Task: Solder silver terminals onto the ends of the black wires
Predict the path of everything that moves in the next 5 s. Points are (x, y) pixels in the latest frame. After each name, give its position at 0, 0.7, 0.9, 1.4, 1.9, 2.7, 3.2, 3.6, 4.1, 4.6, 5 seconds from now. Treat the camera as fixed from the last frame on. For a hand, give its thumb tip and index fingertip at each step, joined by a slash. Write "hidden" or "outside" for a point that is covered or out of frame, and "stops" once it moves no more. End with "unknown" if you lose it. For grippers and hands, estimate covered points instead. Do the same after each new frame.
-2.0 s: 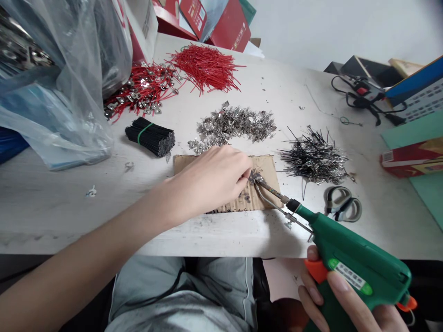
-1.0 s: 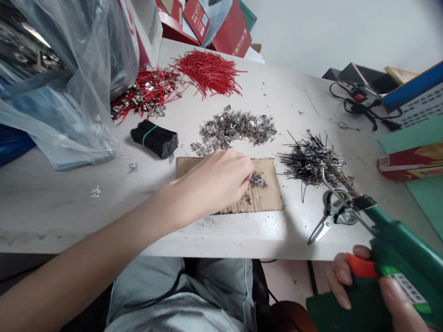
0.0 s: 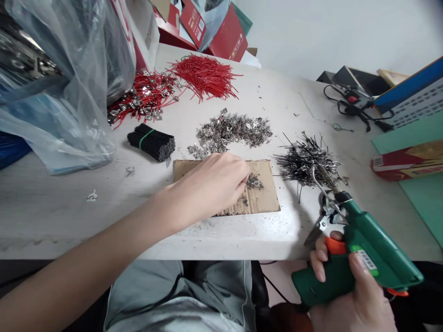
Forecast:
green soldering gun: (360, 254) (359, 252) (360, 253) (359, 252) (380, 268) (344, 186) (314, 120) (312, 124) (322, 121) (320, 121) (316, 124)
black wire with silver terminal: (251, 182) (252, 181) (251, 181) (252, 180) (319, 150) hidden hidden hidden hidden hidden hidden
short black wire: hidden hidden hidden hidden hidden hidden hidden hidden hidden (162, 127) (222, 158)
left hand: (240, 179)/(237, 188) (239, 179)/(236, 189) (239, 180)/(236, 188) (240, 179)/(237, 187) (308, 154)/(303, 160) (165, 115)/(155, 120) (156, 134)/(161, 143) (157, 133)/(160, 143) (166, 130)/(164, 137) (168, 124)/(166, 132) (207, 150)/(211, 152)
right hand: (350, 250)/(340, 240) (351, 250)/(342, 239) (352, 251)/(340, 241) (351, 251)/(345, 236) (377, 262)/(366, 248) unknown

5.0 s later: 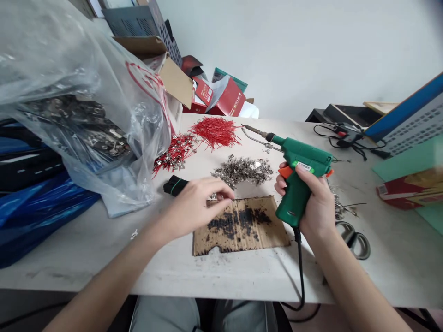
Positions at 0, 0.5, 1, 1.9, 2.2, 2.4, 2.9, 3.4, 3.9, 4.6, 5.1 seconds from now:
short black wire: (233, 200) (251, 214) (251, 217) hidden hidden hidden hidden hidden hidden hidden hidden
small silver terminal: hidden hidden hidden hidden hidden hidden hidden (228, 191) (233, 206) (260, 218) (260, 223)
left hand: (222, 194)/(225, 196) (248, 220)/(251, 216) (247, 218)/(252, 216) (218, 184)/(223, 182) (198, 194)/(192, 187) (195, 192)/(190, 188) (219, 192)/(222, 190) (226, 193)/(226, 195) (236, 203)/(236, 208) (263, 226)/(260, 215) (262, 224)/(257, 224)
right hand: (295, 167)/(291, 166) (297, 165)/(291, 163) (291, 167)/(287, 164) (301, 164)/(295, 163) stops

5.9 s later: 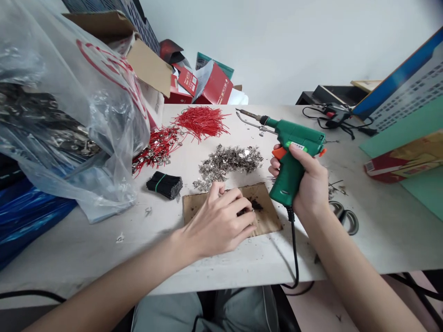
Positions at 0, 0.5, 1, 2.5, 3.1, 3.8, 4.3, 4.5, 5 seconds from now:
short black wire: hidden hidden hidden (248, 219) (241, 214) stops
left hand: (257, 224)/(249, 221) (258, 227)/(253, 216) (244, 212)/(239, 213) (241, 218)/(240, 221) (230, 221)/(231, 224) (228, 216)/(235, 219) (232, 211)/(242, 213) stops

